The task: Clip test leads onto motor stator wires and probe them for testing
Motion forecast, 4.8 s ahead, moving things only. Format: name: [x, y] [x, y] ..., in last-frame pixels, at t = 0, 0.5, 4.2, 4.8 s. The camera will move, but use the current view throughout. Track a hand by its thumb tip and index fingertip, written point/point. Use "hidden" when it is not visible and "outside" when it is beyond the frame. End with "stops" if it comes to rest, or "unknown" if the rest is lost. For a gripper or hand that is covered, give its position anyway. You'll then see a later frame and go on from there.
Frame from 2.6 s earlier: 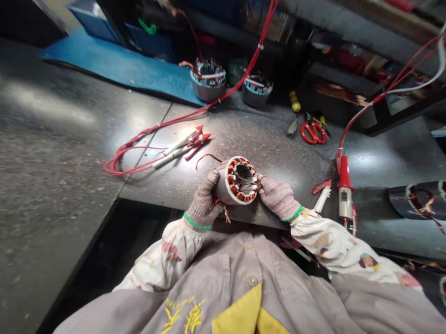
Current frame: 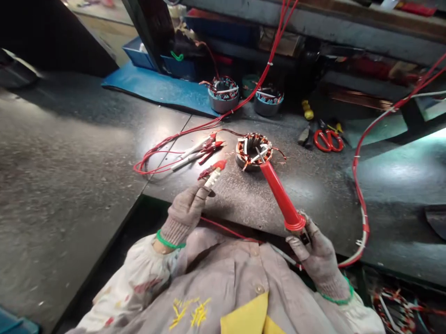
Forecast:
large red test probe: [284, 204] [277, 214] outside [380, 236]
red alligator clip with white handle: [213, 175] [223, 181] hidden [301, 136]
left hand: [210, 187]/[214, 189] [214, 194]/[217, 187] outside [277, 162]/[281, 148]
right hand: [289, 236]/[295, 213] [294, 244]/[299, 224] [428, 279]/[427, 263] [361, 274]/[437, 279]

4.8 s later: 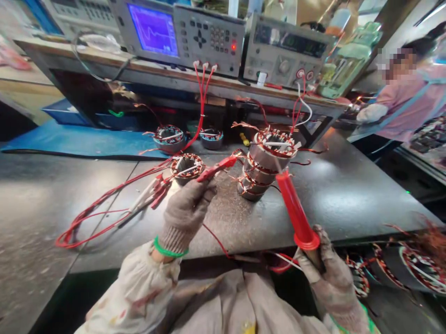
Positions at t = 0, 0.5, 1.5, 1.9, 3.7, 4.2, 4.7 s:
large red test probe: [298, 218] [287, 196] [268, 239] [270, 241] [321, 201] [318, 197] [316, 194]
red alligator clip with white handle: [217, 169] [231, 152] [225, 193] [217, 187] [281, 203] [295, 208] [309, 214]
left hand: [214, 189]/[216, 178] [219, 168]/[222, 158] [217, 196]/[220, 190] [213, 192]/[213, 187] [266, 237]/[267, 210] [232, 160]/[226, 156] [229, 157]/[232, 150]
right hand: [303, 254]/[325, 233] [297, 229]/[310, 206] [279, 261]/[282, 236] [280, 260]/[282, 236] [279, 239]/[282, 229] unknown

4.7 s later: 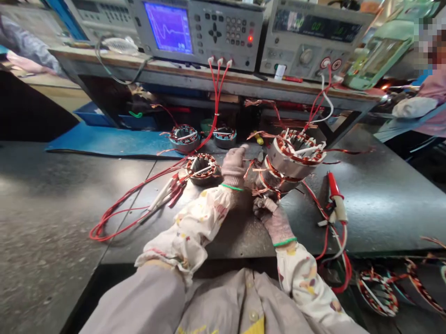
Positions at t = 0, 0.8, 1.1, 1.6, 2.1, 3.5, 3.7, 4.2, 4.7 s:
copper-wound motor stator: [203, 171] [203, 171] [203, 171] [203, 171] [203, 171] [203, 171] [203, 171] [181, 200] [179, 202]
red test clip with white sleeve: [163, 193] [163, 193] [163, 193] [163, 193] hidden [205, 199] [190, 237] [110, 280] [152, 272]
red test clip with white sleeve: hidden hidden hidden hidden hidden [239, 188] [213, 236] [146, 279] [187, 273]
red test clip with white sleeve: [176, 195] [176, 195] [176, 195] [176, 195] hidden hidden [228, 253] [192, 221] [257, 259]
left hand: [244, 157]/[246, 150] [238, 178]/[240, 179] [238, 185]/[241, 182] [245, 166]/[250, 165] [241, 173]/[241, 167] [223, 227]/[225, 185] [211, 260]/[214, 231] [116, 305]/[126, 278] [167, 296]/[175, 257]
right hand: [262, 197]/[264, 202] [281, 220]/[280, 223] [283, 220]/[279, 223] [283, 220]/[281, 225] [233, 236]/[230, 234] unknown

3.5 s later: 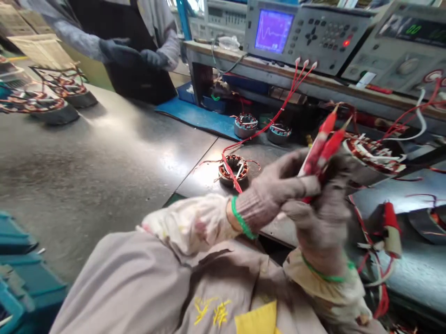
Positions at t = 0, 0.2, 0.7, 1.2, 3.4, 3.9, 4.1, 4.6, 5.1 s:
red test clip with white sleeve: [318, 144] [257, 186] [198, 192] [215, 202] hidden [192, 186] [193, 188] [214, 209] [211, 209]
red test clip with white sleeve: [331, 151] [268, 197] [213, 207] [233, 221] [224, 198] [224, 198] [224, 198] [221, 195] [226, 219]
red test clip with white sleeve: hidden [273, 215] [238, 188] [284, 239] hidden [261, 183] [261, 183] [233, 196] [221, 224]
left hand: [317, 169]/[322, 145] [271, 207]/[271, 192] [201, 209]/[203, 199] [224, 223]/[228, 205] unknown

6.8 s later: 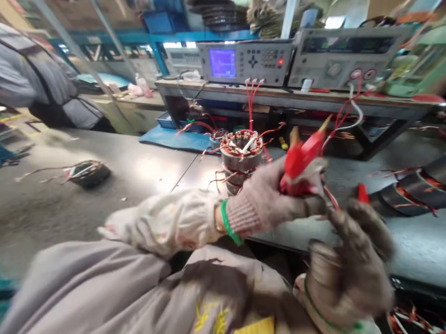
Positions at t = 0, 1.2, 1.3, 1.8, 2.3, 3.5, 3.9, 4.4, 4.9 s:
red test clip with white sleeve: [294, 162] [189, 154] [186, 153] [185, 154] [186, 155] [192, 167] stops
red test clip with white sleeve: [312, 153] [230, 178] [234, 170] [234, 170] [234, 170] [243, 203] [243, 197] stops
red test clip with white sleeve: hidden [242, 175] [270, 166] [290, 142] [290, 141] [246, 193] [273, 153] stops
left hand: [349, 171]/[323, 165] [193, 152]/[195, 152] [190, 145]/[193, 150] [188, 141]/[192, 152] [189, 142]/[192, 153] [196, 165]/[196, 163] [196, 162]/[195, 162] stops

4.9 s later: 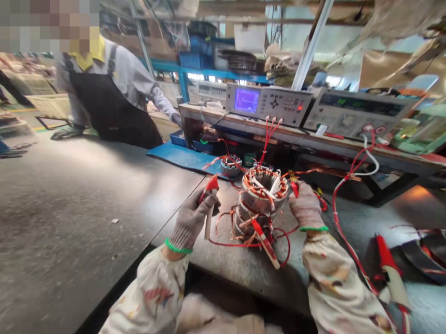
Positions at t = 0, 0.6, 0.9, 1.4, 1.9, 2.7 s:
red test clip with white sleeve: [211, 199] [216, 229] [212, 227] stops
red test clip with white sleeve: [264, 241] [265, 255] [292, 308] [270, 260] stops
red test clip with white sleeve: [295, 188] [276, 248] [301, 298] [288, 262] [285, 198] [287, 202]
left hand: [220, 193]/[216, 195] [220, 237]/[221, 225] [218, 234]/[217, 224] [216, 235]/[214, 226] [216, 233]/[214, 225] [215, 232]/[218, 222]
right hand: [294, 192]/[294, 184] [264, 254]/[262, 246] [288, 318]/[286, 314] [273, 257]/[271, 245] [281, 197]/[281, 193] [281, 199]/[280, 195]

